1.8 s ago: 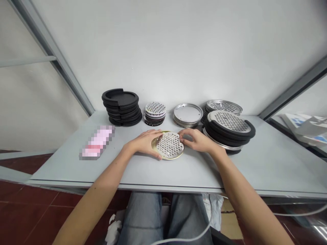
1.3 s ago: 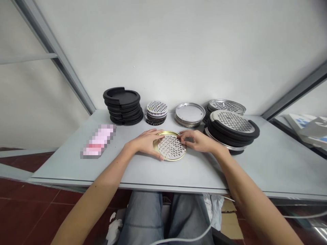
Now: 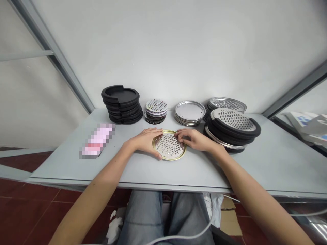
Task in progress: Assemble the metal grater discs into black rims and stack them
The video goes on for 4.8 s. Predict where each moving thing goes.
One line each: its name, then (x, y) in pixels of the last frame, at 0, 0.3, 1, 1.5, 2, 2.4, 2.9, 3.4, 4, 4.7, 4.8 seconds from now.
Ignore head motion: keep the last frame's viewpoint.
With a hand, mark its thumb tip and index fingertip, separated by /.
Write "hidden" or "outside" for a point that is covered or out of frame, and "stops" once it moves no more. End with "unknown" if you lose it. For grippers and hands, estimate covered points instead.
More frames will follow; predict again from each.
gold-rimmed metal tray: (169, 146) (169, 146) (169, 144) (169, 136) (168, 136) (168, 135) (169, 134) (173, 136) stops
small toothed grater disc: (170, 146) (169, 146) (169, 144) (169, 137) (168, 136) (169, 136) (170, 135) (173, 137) stops
left hand: (160, 159)/(165, 133) (160, 159)/(165, 133) (162, 157)/(166, 131) (169, 150)/(164, 124) (161, 148)/(161, 133) (161, 148)/(161, 136) (167, 142)/(162, 136) (167, 149)/(166, 128) (168, 151)/(164, 125) stops
right hand: (180, 140)/(180, 144) (179, 139)/(178, 142) (179, 137)/(177, 138) (178, 134)/(174, 128) (179, 136)/(175, 131) (181, 134)/(176, 129) (183, 133)/(178, 130) (184, 131)/(179, 129) (182, 132)/(177, 130) (179, 135)/(176, 132) (179, 135)/(176, 132)

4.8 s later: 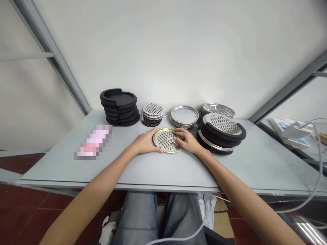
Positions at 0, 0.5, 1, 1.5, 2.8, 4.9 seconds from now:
silver perforated metal lid: (218, 110) (218, 110) (218, 110) (218, 110) (218, 110) (218, 90)
right hand: (174, 137)/(171, 135) (175, 135)/(171, 138) (175, 134)/(172, 137) (179, 130)/(174, 132) (175, 134)/(172, 137) (221, 87)/(222, 90)

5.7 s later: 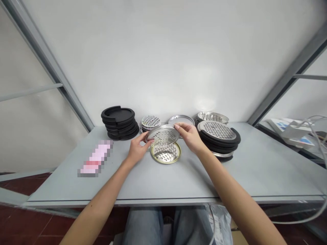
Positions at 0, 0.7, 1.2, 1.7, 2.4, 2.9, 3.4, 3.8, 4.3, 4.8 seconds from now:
silver perforated metal lid: (163, 135) (160, 142) (159, 142) (162, 143) (163, 146) (164, 148) stops
left hand: (154, 140)/(151, 133) (154, 140)/(151, 136) (154, 142)/(154, 136) (159, 158)/(154, 131) (162, 161)/(158, 138) (162, 165)/(159, 140) stops
right hand: (176, 125)/(173, 127) (161, 162)/(166, 129) (161, 159)/(165, 134) (165, 156)/(167, 134) (166, 160)/(167, 140) (167, 163)/(167, 136) (168, 163)/(166, 139) (169, 164)/(167, 140) stops

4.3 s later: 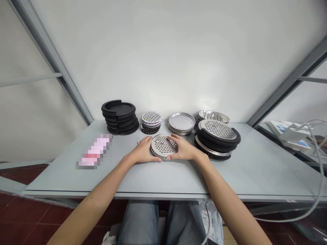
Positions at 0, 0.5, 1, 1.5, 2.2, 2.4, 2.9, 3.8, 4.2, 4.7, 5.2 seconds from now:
silver perforated metal lid: (164, 146) (164, 146) (165, 146) (165, 147) (166, 149) (166, 149) (166, 148) (162, 136) stops
left hand: (161, 162)/(158, 137) (161, 162)/(159, 137) (162, 158)/(158, 138) (163, 159)/(160, 140) (164, 162)/(162, 138) (165, 161)/(163, 139) (163, 161)/(160, 138) (156, 140)/(156, 132) (155, 138)/(155, 133) (152, 137)/(152, 130) (156, 143)/(161, 136)
right hand: (168, 160)/(167, 137) (169, 160)/(167, 138) (169, 160)/(167, 139) (168, 150)/(167, 139) (169, 144)/(169, 140) (169, 145)/(169, 140) (167, 147)/(167, 140) (169, 139)/(169, 134) (169, 139)/(171, 127) (172, 136)/(173, 132) (170, 140)/(167, 133)

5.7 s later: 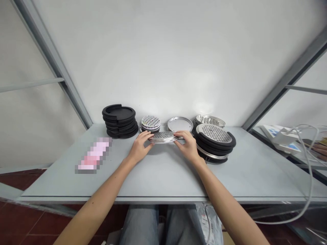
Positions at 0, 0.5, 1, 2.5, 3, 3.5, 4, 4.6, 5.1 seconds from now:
silver perforated metal lid: (164, 137) (165, 140) (164, 142) (163, 143) (164, 147) (166, 148) stops
left hand: (154, 142)/(155, 134) (156, 143)/(157, 137) (157, 145)/(158, 138) (159, 152)/(157, 139) (158, 151)/(159, 143) (160, 154)/(160, 141) (160, 153)/(160, 140) (113, 115)/(114, 107) unknown
right hand: (175, 139)/(173, 135) (168, 143)/(170, 136) (170, 143)/(167, 140) (162, 151)/(163, 146) (167, 144)/(166, 141) (164, 147)/(165, 139) stops

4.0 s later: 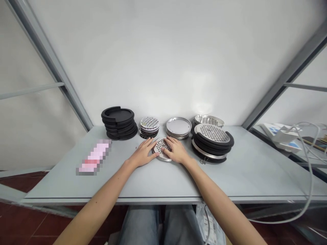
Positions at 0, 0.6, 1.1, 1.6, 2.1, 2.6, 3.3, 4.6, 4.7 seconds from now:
silver perforated metal lid: (165, 149) (167, 149) (166, 149) (166, 149) (166, 148) (165, 148) (167, 149) (171, 147) (171, 144)
black round rim holder: (118, 114) (118, 114) (117, 114) (116, 114) (117, 115) (113, 114) (104, 105) (139, 154) (140, 153)
left hand: (158, 154)/(158, 141) (111, 118)/(112, 109) unknown

